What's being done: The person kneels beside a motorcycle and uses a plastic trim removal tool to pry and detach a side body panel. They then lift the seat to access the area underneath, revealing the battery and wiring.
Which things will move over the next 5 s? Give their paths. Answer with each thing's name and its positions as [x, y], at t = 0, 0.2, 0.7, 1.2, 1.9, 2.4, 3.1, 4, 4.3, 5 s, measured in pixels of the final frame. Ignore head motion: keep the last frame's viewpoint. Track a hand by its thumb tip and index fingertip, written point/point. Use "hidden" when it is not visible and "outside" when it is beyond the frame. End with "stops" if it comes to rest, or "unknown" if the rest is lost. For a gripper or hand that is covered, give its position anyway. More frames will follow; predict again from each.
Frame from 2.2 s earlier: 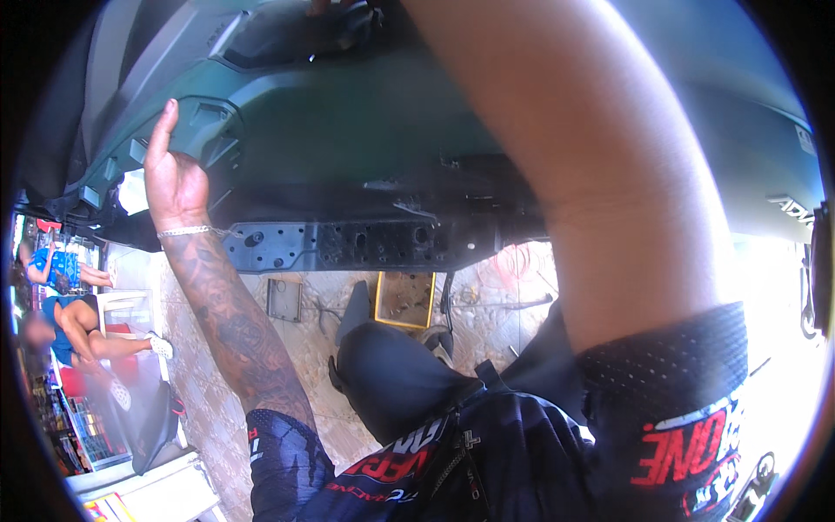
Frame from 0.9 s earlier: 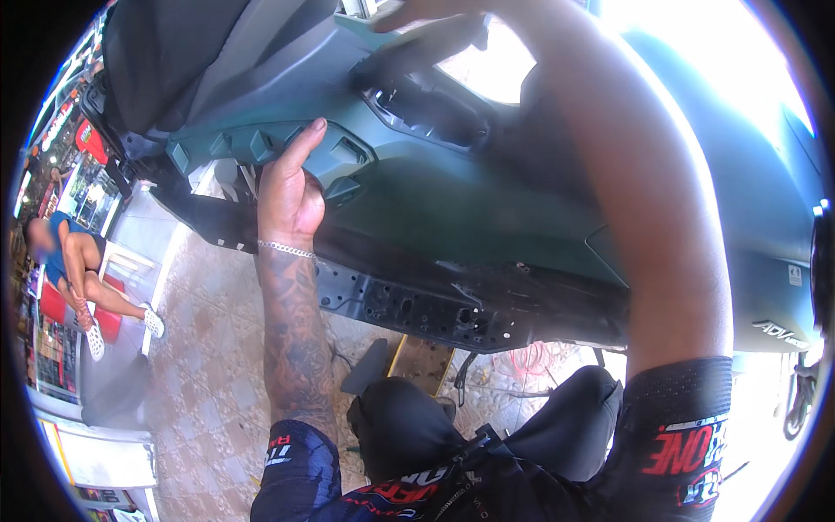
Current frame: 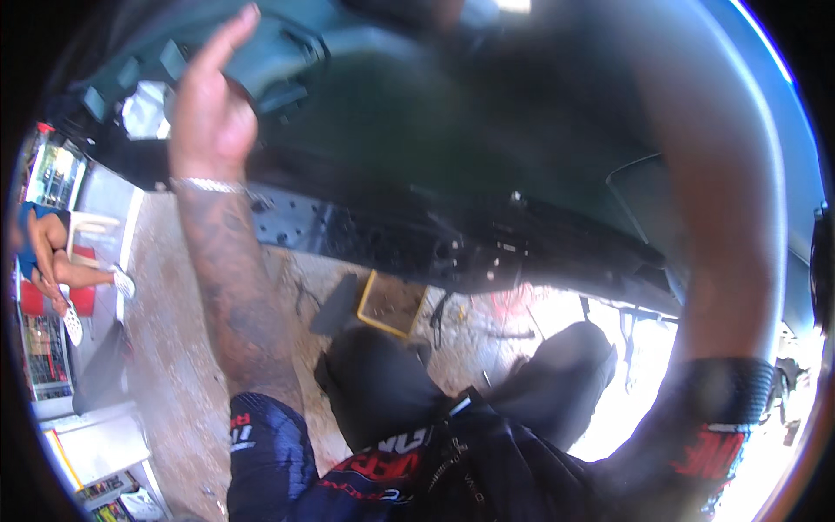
right hand: [442, 29]/outside [438, 41]/[456, 1] [427, 24]/outside outside outside outside outside outside outside outside

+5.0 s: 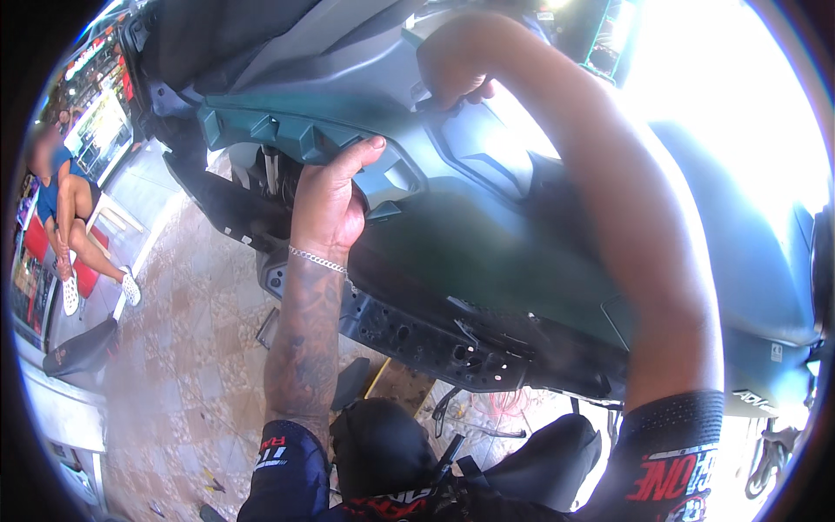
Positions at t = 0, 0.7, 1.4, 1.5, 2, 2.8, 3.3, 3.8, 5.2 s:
blue wide forked trim tool: [425, 102] [568, 473] outside outside outside outside outside outside hidden
left hand: [377, 144]/[371, 129] [330, 125]/[336, 114] [298, 88]/[302, 84] [293, 85]/[296, 80] [280, 80]/[283, 74] [273, 74]/[279, 64] [273, 77]/[281, 63] [287, 116]/[294, 99] [349, 135]/[348, 124]
right hand: [436, 109]/[462, 101] [764, 298]/[761, 268] [578, 518]/[581, 521] outside [541, 468]/[540, 465] [533, 501]/[537, 497] [496, 514]/[500, 503] [491, 517]/[497, 503] [551, 514]/[555, 507]

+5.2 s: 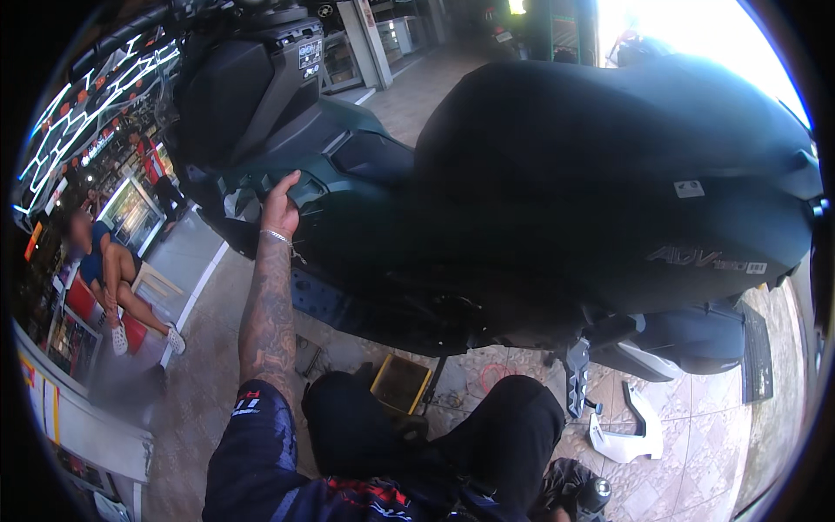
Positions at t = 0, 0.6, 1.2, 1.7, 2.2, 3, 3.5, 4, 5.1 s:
blue narrow plastic pry tool: hidden [445, 177] [365, 144] [356, 144] [353, 149] [352, 151] [348, 151] [358, 143] [349, 156]
right hand: [559, 488]/[565, 481] [414, 205]/[409, 186] [343, 138]/[352, 141] [334, 143]/[353, 144] [345, 142]/[350, 143] [339, 152]/[353, 151] [320, 160]/[339, 157] [341, 140]/[355, 143] [331, 154]/[340, 155]

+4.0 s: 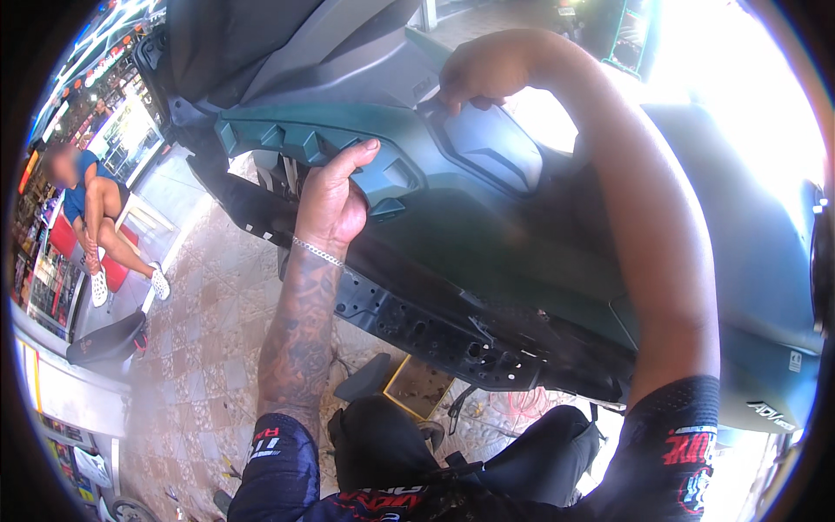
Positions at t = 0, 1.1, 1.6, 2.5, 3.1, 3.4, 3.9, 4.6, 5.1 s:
blue narrow plastic pry tool: [431, 97] [421, 109] [440, 126] [442, 134] [451, 132] [452, 130] [454, 127] [457, 62] [460, 77]
left hand: [370, 144]/[371, 128] [369, 146]/[371, 132] [373, 146]/[373, 127] [373, 144]/[376, 130] [375, 155]/[378, 141] [383, 167]/[386, 154] [383, 170]/[388, 159] [381, 170]/[384, 159] [382, 169]/[382, 151]
right hand: [450, 102]/[466, 112] [425, 118]/[432, 121] [452, 146]/[454, 149] [449, 147]/[454, 141] [454, 151]/[464, 146] [451, 154]/[460, 140] [452, 152]/[465, 150] [468, 85]/[469, 85] [455, 87]/[450, 63]

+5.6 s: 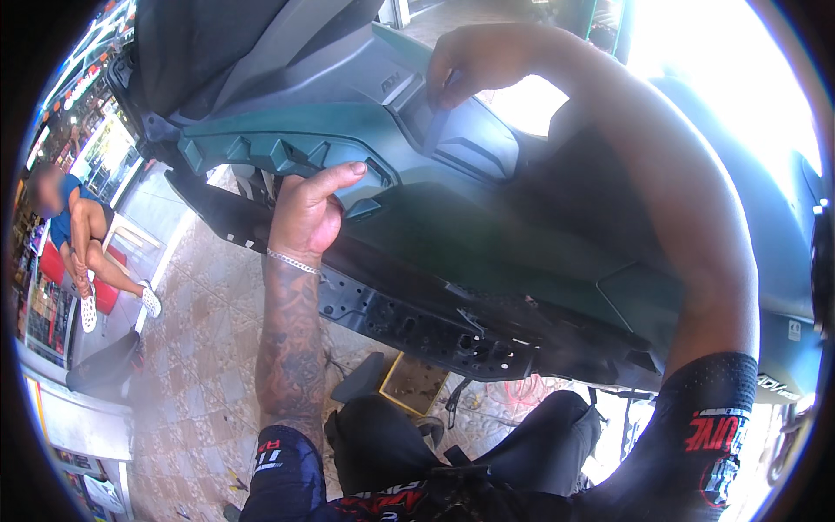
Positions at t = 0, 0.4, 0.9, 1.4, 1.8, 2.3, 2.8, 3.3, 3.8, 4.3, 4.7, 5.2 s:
blue narrow plastic pry tool: [438, 120] [434, 123] [438, 122] [438, 111] [452, 139] [453, 149] [459, 147] [464, 145] [468, 157] [473, 161] [486, 150] [485, 159]
right hand: [444, 108]/[442, 100] [437, 134]/[449, 121] [434, 139]/[442, 136] [439, 127]/[443, 119] [460, 137]/[466, 123] [460, 161]/[464, 149] [461, 162]/[461, 153] [461, 169]/[472, 159] [471, 166]/[479, 162] [491, 170]/[496, 159] [477, 162]/[492, 160] [476, 175]/[494, 162]

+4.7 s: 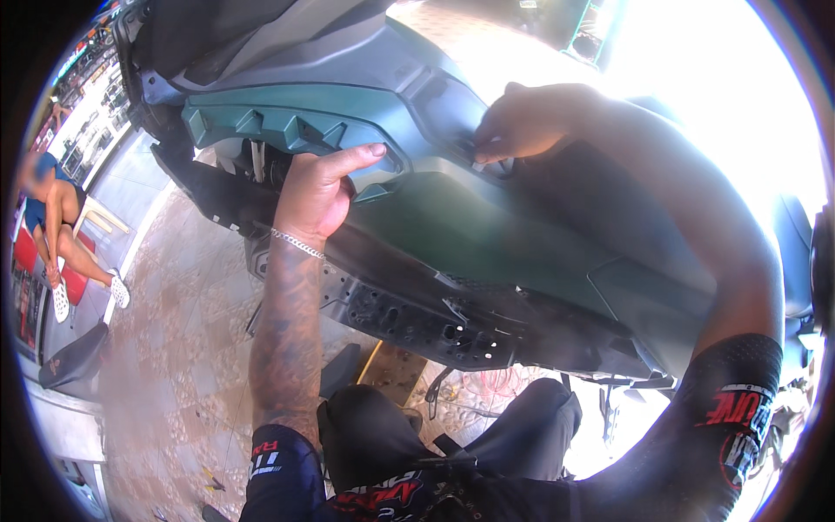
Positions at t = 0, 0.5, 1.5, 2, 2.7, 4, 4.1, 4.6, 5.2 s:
blue narrow plastic pry tool: [488, 146] [487, 154] [519, 114] [534, 95] [504, 97] [492, 123] [489, 124] [490, 116] [495, 138]
right hand: [480, 156]/[491, 156] [479, 169]/[493, 158] [471, 99]/[476, 109] [527, 96]/[510, 99] [478, 108]/[492, 115] [486, 151]/[499, 157] [483, 151]/[498, 158] [504, 162]/[503, 152] [487, 144]/[496, 151]

